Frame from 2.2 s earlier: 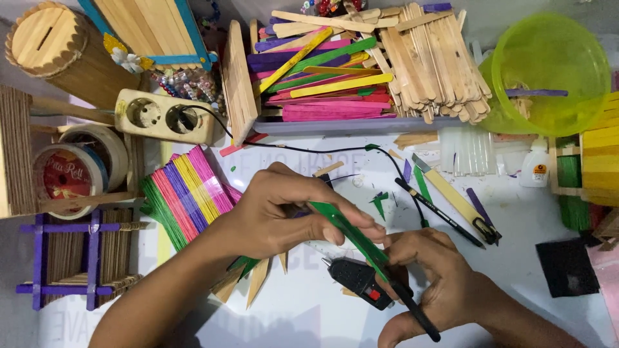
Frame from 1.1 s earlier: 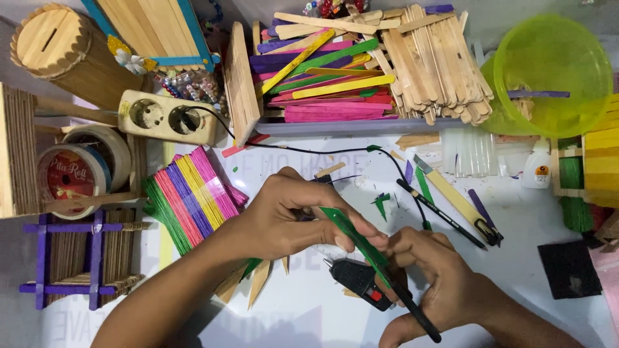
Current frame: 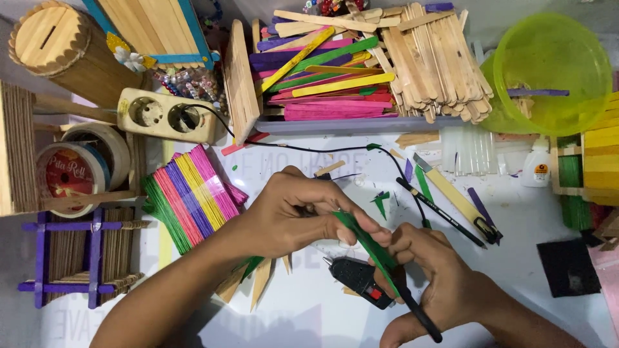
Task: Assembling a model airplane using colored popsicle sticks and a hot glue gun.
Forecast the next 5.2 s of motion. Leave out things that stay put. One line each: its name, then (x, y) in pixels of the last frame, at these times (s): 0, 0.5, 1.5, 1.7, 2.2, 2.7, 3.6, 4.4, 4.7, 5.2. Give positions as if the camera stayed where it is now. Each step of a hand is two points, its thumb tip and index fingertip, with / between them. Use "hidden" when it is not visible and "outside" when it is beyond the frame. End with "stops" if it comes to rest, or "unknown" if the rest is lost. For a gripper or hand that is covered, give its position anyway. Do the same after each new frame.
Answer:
black and red scissors: (397, 287) (396, 285) (396, 287) (394, 287) (387, 278) (474, 208) (469, 200) stops
green popsicle stick: (366, 240) (365, 239) (371, 248) (370, 246) (359, 234) (319, 186) (389, 198) (332, 175) stops
thin green stick sliver: hidden hidden hidden hidden hidden (310, 192) (335, 220) (414, 208) (420, 209) (358, 232)
popsicle stick model airplane: (254, 267) (254, 267) (254, 267) (254, 267) (254, 267) (254, 267) (254, 267) (254, 267) (282, 233) (341, 239)
left hand: (357, 233)/(368, 223) (357, 231)/(371, 224) (362, 242)/(374, 241) (360, 240)/(374, 236) (351, 222)/(368, 218) (310, 138)/(325, 127) (326, 166)/(336, 154) (313, 198)/(311, 185) (291, 234)/(283, 207) (335, 218)/(326, 194)
right hand: (391, 347)/(385, 268) (386, 342)/(391, 268) outside/(373, 263) (387, 347)/(368, 241) outside/(360, 207) (465, 260)/(476, 192) (353, 232)/(355, 238) (411, 245)/(412, 226) (412, 234)/(415, 229) (370, 265)/(372, 251)

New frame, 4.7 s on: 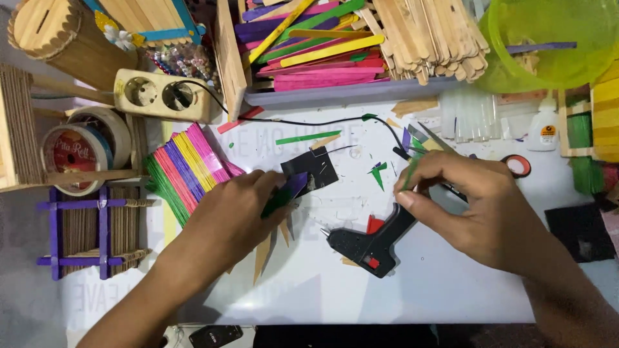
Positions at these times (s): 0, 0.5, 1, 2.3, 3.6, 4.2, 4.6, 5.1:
thin green stick sliver: (410, 173) (344, 195) (364, 175) (371, 160) (374, 165) (374, 160) (376, 166) (382, 174)
popsicle stick model airplane: (276, 205) (306, 184) (350, 167) (354, 160) (361, 165) (363, 165) stops
left hand: (288, 208)/(280, 182) (314, 178)/(306, 155) (343, 156)/(330, 124) (347, 142)/(326, 124) (359, 154)/(351, 128) (354, 147)/(347, 124) (356, 150)/(351, 126) (351, 149)/(346, 124)
right hand: (403, 198)/(406, 194) (357, 228)/(359, 214) (377, 193)/(388, 183) (396, 181)/(396, 174) (405, 185)/(398, 179) (417, 195)/(395, 181) (435, 210)/(402, 191) (417, 216)/(409, 198)

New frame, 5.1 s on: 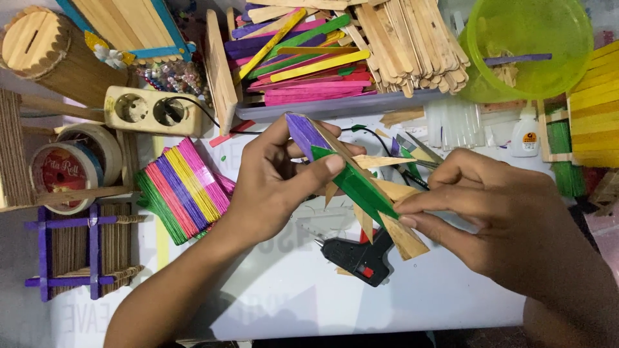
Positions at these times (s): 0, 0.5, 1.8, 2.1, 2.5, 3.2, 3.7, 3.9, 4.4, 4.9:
thin green stick sliver: (372, 184) (370, 181) hidden hidden (436, 258) stops
popsicle stick model airplane: (354, 182) (355, 181) (268, 159) (262, 147) (270, 144) (311, 169) (329, 166) (331, 169) (331, 174) (328, 175)
black hot glue gun: (366, 255) (366, 255) (367, 258) (370, 256) (476, 212) (424, 187) (432, 191) (433, 196) (435, 205) (437, 206)
left hand: (340, 162)/(335, 137) (352, 175)/(341, 152) (237, 142)/(260, 87) (234, 129)/(259, 81) (238, 119)/(267, 86) (303, 139)/(319, 138) (334, 182)/(324, 147) (336, 193)/(325, 149) (336, 199)/(327, 154) (335, 200)/(325, 153)
right hand: (407, 224)/(399, 207) (389, 203)/(392, 198) (410, 253)/(357, 235) (414, 246)/(359, 239) (445, 225)/(419, 199) (407, 204)/(402, 196) (409, 206)/(409, 201) (410, 209)/(409, 205) (413, 216)/(413, 199) (414, 217)/(425, 205)

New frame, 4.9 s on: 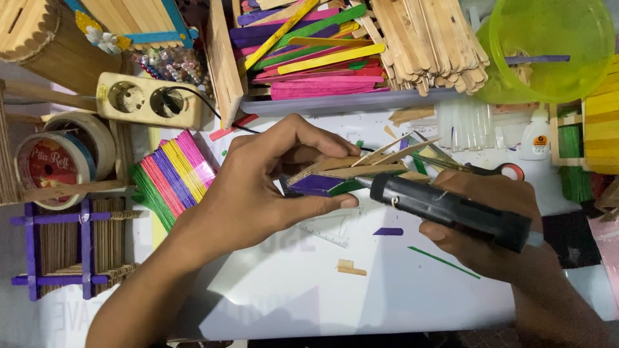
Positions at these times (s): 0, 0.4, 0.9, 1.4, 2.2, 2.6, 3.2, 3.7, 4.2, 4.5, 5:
popsicle stick model airplane: (343, 180) (341, 179) (338, 178) (334, 176) (324, 171) (320, 169) (316, 168) stops
black hot glue gun: (449, 211) (451, 210) (455, 207) (459, 205) (466, 201) (470, 200) (478, 201) (479, 198) (475, 201) stops
left hand: (350, 206)/(341, 156) (345, 206)/(339, 156) (342, 206)/(333, 155) (336, 208)/(327, 151) (325, 196)/(312, 139) (319, 193)/(303, 137) (316, 192)/(297, 133) (318, 194)/(299, 136) (315, 195)/(296, 135) (312, 194)/(292, 131) (316, 195)/(297, 133)
right hand: (426, 222)/(437, 209) (427, 221)/(435, 207) (428, 219)/(449, 220) (434, 220)/(452, 219) (440, 214)/(452, 206) (441, 215)/(465, 214) (447, 218)/(464, 218) (447, 212)/(457, 205) (445, 216)/(459, 206) (446, 214)/(474, 217) (445, 217)/(463, 211)

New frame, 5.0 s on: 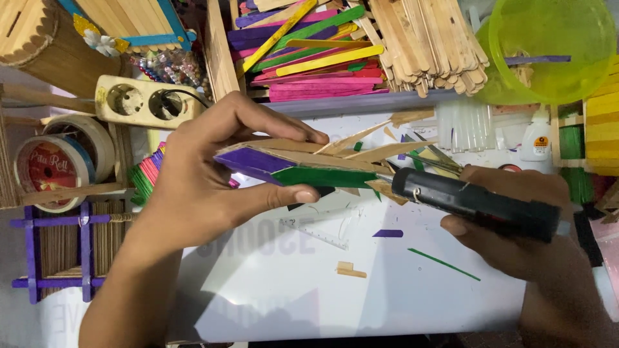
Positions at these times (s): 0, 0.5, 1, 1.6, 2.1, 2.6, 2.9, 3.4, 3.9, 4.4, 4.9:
popsicle stick model airplane: (313, 171) (344, 187) (350, 192) (349, 191) (352, 191) (356, 194) (356, 195) (351, 192) (346, 189) (343, 187) (337, 183)
black hot glue gun: (475, 204) (456, 213) (451, 220) (453, 219) (455, 219) (460, 216) (461, 217) (460, 215) (461, 215) (464, 212) (466, 210)
left hand: (315, 198)/(296, 137) (348, 211)/(346, 161) (355, 217)/(353, 167) (353, 218)/(350, 167) (356, 218)/(349, 171) (356, 220)/(351, 173) (358, 221)/(353, 173) (350, 219)/(345, 167) (344, 216)/(337, 163) (339, 212)/(329, 157) (335, 209)/(322, 153)
right hand: (445, 219)/(463, 213) (433, 228)/(440, 216) (425, 234)/(441, 225) (429, 230)/(438, 215) (429, 226)/(431, 215) (432, 230)/(440, 225) (432, 228)/(438, 219) (432, 229)/(434, 218) (432, 228)/(442, 216) (436, 226)/(445, 215) (438, 222)/(445, 207)

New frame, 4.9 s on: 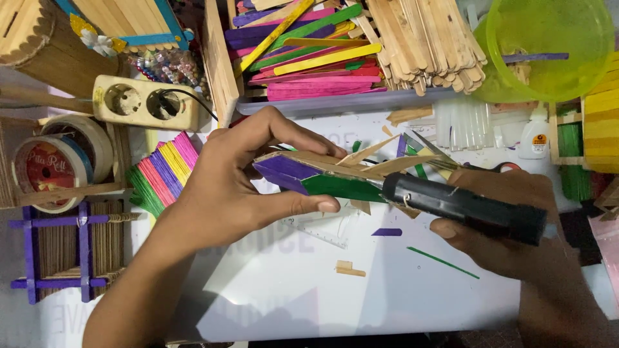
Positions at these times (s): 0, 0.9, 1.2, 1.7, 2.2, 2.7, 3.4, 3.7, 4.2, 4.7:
thin green stick sliver: (442, 262) (442, 262) (442, 262) (442, 262) (442, 262) (442, 262) (442, 262) (442, 262) (443, 264) (409, 218)
popsicle stick model airplane: (335, 182) (317, 174) (308, 172) (299, 171) (273, 150) (144, 78) (191, 100) (198, 109) (309, 155) (345, 184)
black hot glue gun: (464, 208) (472, 207) (477, 207) (480, 208) (502, 198) (357, 216) (365, 211) (383, 211) stops
left hand: (333, 208)/(320, 151) (311, 202)/(294, 137) (306, 203)/(285, 135) (296, 201)/(275, 132) (270, 170)/(250, 115) (50, 53)/(76, 11) (124, 80)/(117, 30) (147, 84)/(162, 30) (299, 154)/(307, 112) (338, 187)/(345, 143)
right hand: (436, 220)/(444, 206) (442, 221)/(451, 209) (442, 218)/(461, 218) (444, 221)/(463, 218) (459, 208)/(454, 198) (379, 227)/(359, 189) (396, 218)/(378, 187) (459, 259)/(458, 235) (455, 283)/(456, 279) (403, 210)/(412, 204)

